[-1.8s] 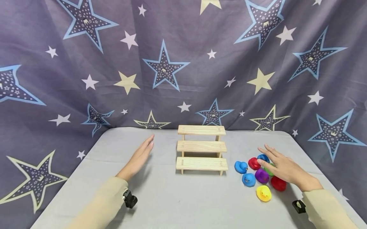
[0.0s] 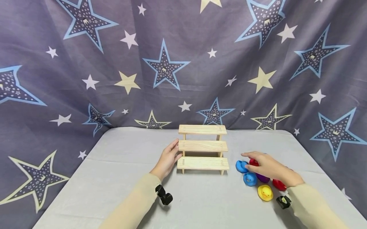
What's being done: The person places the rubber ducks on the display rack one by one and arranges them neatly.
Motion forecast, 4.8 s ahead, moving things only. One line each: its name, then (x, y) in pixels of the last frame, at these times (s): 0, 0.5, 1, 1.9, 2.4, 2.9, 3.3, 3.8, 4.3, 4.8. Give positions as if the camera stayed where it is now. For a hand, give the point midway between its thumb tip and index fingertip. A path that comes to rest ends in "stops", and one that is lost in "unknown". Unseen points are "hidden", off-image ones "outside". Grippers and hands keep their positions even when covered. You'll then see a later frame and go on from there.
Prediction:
blue rubber duck: (242, 167) (242, 166) (242, 165) (245, 155) (243, 146) (229, 139) (213, 135) (197, 129) (189, 126) (188, 126)
right hand: (239, 160) (235, 164) (234, 166) (237, 156) (236, 147) (222, 140) (207, 136) (192, 129) (185, 125) (182, 125)

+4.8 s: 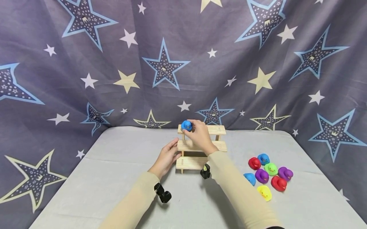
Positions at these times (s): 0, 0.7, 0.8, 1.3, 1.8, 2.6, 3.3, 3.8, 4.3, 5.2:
right hand: (182, 125) (182, 125) (182, 124) (183, 125) (186, 128) (205, 133) (221, 143) (230, 155) (238, 170) (239, 180)

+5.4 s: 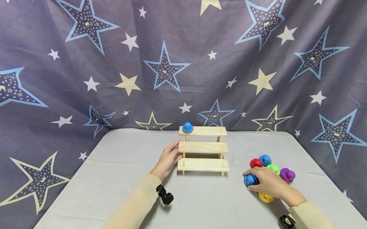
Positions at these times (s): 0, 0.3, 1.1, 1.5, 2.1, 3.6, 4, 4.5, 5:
blue rubber duck: (251, 181) (251, 181) (252, 176) (251, 170) (245, 163) (209, 132) (206, 128) (203, 129) (202, 128)
right hand: (241, 181) (241, 180) (242, 176) (242, 169) (236, 162) (204, 134) (200, 130) (197, 129) (196, 128)

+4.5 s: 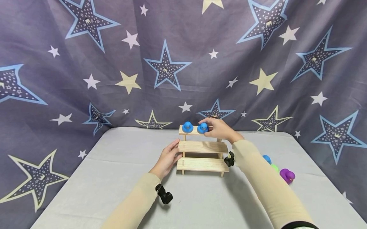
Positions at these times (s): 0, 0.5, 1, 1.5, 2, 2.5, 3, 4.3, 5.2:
right hand: (198, 129) (197, 128) (198, 127) (205, 129) (215, 133) (228, 138) (239, 145) (256, 160) (256, 161)

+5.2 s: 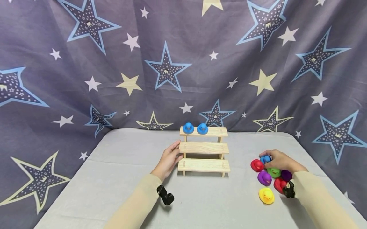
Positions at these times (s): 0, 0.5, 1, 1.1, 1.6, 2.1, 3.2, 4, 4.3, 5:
blue rubber duck: (266, 160) (266, 156) (265, 151) (264, 149) (254, 142) (239, 135) (219, 129) stops
right hand: (257, 161) (258, 158) (256, 152) (255, 151) (245, 143) (232, 136) (212, 129) (212, 129) (214, 128) (229, 134)

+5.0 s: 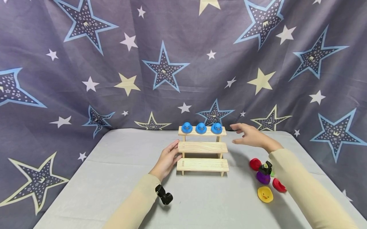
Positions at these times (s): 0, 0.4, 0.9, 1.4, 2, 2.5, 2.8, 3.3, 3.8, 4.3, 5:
red rubber duck: (255, 164) (255, 164) (255, 164) (255, 163) (255, 164) (255, 162) (255, 155) (252, 150) (244, 147) (227, 146) (200, 146)
right hand: (227, 133) (233, 141) (241, 153) (244, 162) (247, 165) (247, 163) (246, 157) (244, 151) (235, 148) (219, 146) (193, 147)

